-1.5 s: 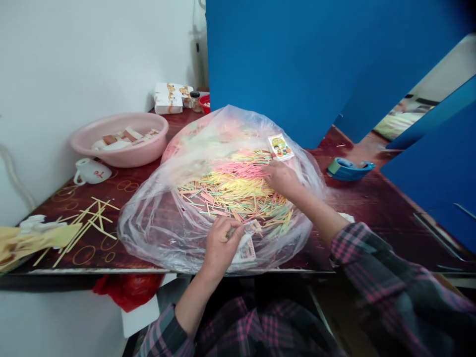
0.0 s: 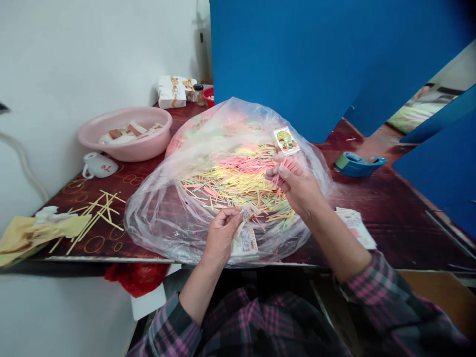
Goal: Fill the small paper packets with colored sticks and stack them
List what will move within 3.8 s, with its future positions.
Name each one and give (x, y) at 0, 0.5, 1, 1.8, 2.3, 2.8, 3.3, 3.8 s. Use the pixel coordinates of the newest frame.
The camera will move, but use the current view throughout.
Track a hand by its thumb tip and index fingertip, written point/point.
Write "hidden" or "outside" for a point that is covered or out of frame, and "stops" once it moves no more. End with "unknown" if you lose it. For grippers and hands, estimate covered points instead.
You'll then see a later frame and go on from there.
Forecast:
small printed paper packet: (246, 216) (253, 222) (257, 227) (256, 225) (253, 230) (260, 229) (263, 230) (265, 230)
bunch of pink sticks: (283, 173) (284, 202) (279, 205) (302, 206) (268, 235) (301, 212) (289, 211) (291, 221)
left hand: (244, 215)/(238, 217) (251, 220)/(245, 222) (254, 223)/(248, 225) (253, 221)/(249, 225) (258, 222)/(257, 227) (263, 224)/(255, 226) (266, 227)/(260, 231) (268, 227)/(262, 230)
right hand: (276, 164)/(275, 161) (285, 194)/(275, 193) (284, 198)/(274, 200) (292, 200)/(285, 206) (259, 237)/(267, 243) (302, 190)/(287, 203) (300, 193)/(284, 202) (292, 209)/(276, 211)

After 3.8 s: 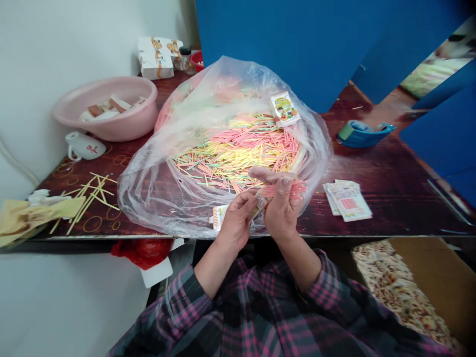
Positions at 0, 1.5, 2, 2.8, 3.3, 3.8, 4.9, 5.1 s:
bunch of pink sticks: (284, 190) (279, 191) (284, 187) (270, 210) (283, 199) (301, 186) (283, 197) (280, 197)
right hand: (285, 178)/(268, 181) (282, 173)/(264, 184) (291, 168)/(275, 177) (255, 210)/(252, 205) (265, 200)/(257, 200) (308, 161)/(277, 164) (281, 178)/(256, 176) (270, 180)/(250, 179)

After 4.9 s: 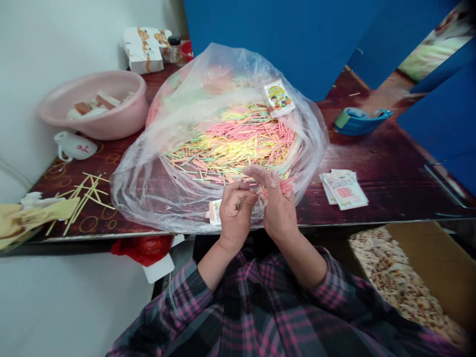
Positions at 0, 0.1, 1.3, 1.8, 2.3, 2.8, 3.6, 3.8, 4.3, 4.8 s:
small printed paper packet: (253, 198) (251, 199) (253, 187) (316, 190) (328, 190) (342, 189) stops
small printed paper packet: hidden hidden hidden (241, 206) (239, 210) (240, 188) (248, 193) (251, 194) stops
bunch of pink sticks: (277, 188) (274, 189) (251, 191) hidden hidden hidden hidden hidden hidden hidden
left hand: (254, 194)/(255, 199) (253, 194)/(254, 199) (255, 192)/(249, 180) (239, 202)/(237, 190) (234, 202)/(233, 204) (236, 196)/(233, 183) (249, 191)/(250, 193) (246, 189)/(246, 194) stops
right hand: (273, 169)/(249, 169) (263, 172)/(244, 172) (256, 184)/(255, 176) (310, 184)/(304, 176) (308, 181)/(303, 173) (242, 189)/(243, 195) (251, 184)/(262, 202) (267, 161)/(261, 167) (293, 130)/(283, 129) (287, 129)/(281, 129)

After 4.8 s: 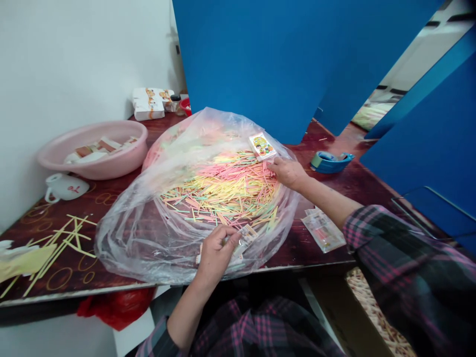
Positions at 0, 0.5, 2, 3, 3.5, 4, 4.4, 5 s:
bunch of pink sticks: (269, 169) (270, 172) (270, 213) (267, 220) (260, 220) stops
left hand: (239, 233)/(239, 239) (236, 232)/(238, 238) (239, 233)/(233, 232) (240, 233)/(233, 233) (246, 233)/(240, 230) (250, 236)/(242, 231) stops
right hand: (274, 170)/(268, 169) (270, 171)/(265, 170) (266, 207)/(259, 208) (258, 220)/(243, 217) (253, 220)/(242, 215) (252, 222)/(240, 216) (251, 224)/(240, 220) (246, 228)/(240, 223)

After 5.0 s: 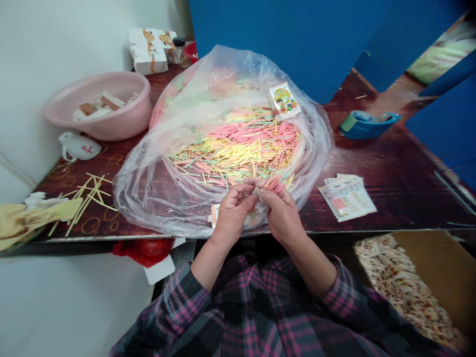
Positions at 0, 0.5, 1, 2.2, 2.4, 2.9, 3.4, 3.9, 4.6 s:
small printed paper packet: (257, 201) (249, 202) (247, 203) (268, 190) (324, 193) (349, 194) stops
small printed paper packet: hidden hidden hidden hidden (245, 212) (241, 213) (236, 199) (238, 194) (255, 185)
bunch of pink sticks: (271, 184) (263, 181) (255, 185) hidden hidden hidden hidden hidden hidden
left hand: (262, 196)/(252, 191) (256, 194)/(248, 186) (253, 190)/(245, 183) (261, 197)/(256, 189) (246, 202)/(247, 193) (237, 207)/(236, 209) (232, 202)/(236, 201) (236, 198)/(236, 190) (248, 182)/(247, 187)
right hand: (258, 189)/(252, 185) (254, 182)/(250, 176) (249, 189)/(245, 170) (267, 191)/(270, 199) (323, 186)/(317, 187) (278, 194)/(272, 191) (240, 201)/(237, 193) (244, 198)/(241, 196) (273, 156)/(267, 159)

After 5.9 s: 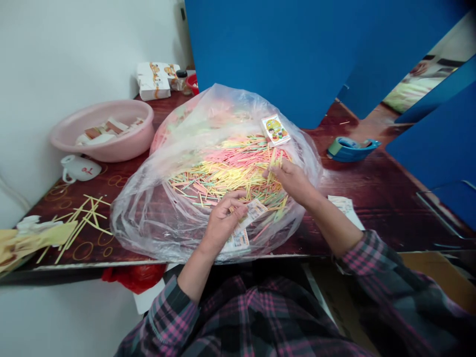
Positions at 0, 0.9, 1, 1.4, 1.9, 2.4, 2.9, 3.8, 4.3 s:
small printed paper packet: (253, 211) (239, 197) (247, 200) (244, 204) (254, 209) (251, 212) (254, 210) (255, 214) (256, 205)
bunch of yellow sticks: (273, 164) (260, 188) (261, 195) (261, 198) (289, 185) (283, 184) (280, 193) (266, 206) (255, 211)
left hand: (247, 206)/(245, 212) (237, 190)/(238, 199) (240, 192)/(243, 198) (240, 194)/(243, 199) (251, 207)/(242, 209) (251, 209)/(247, 210) (252, 208)/(250, 208) (254, 209)/(248, 211) (255, 210)/(245, 199)
right hand: (270, 167)/(266, 175) (253, 190)/(251, 188) (252, 191)/(249, 190) (251, 200)/(247, 200) (289, 179)/(278, 174) (285, 177)/(275, 175) (278, 191)/(269, 187) (259, 200)/(266, 179) (257, 203)/(262, 181)

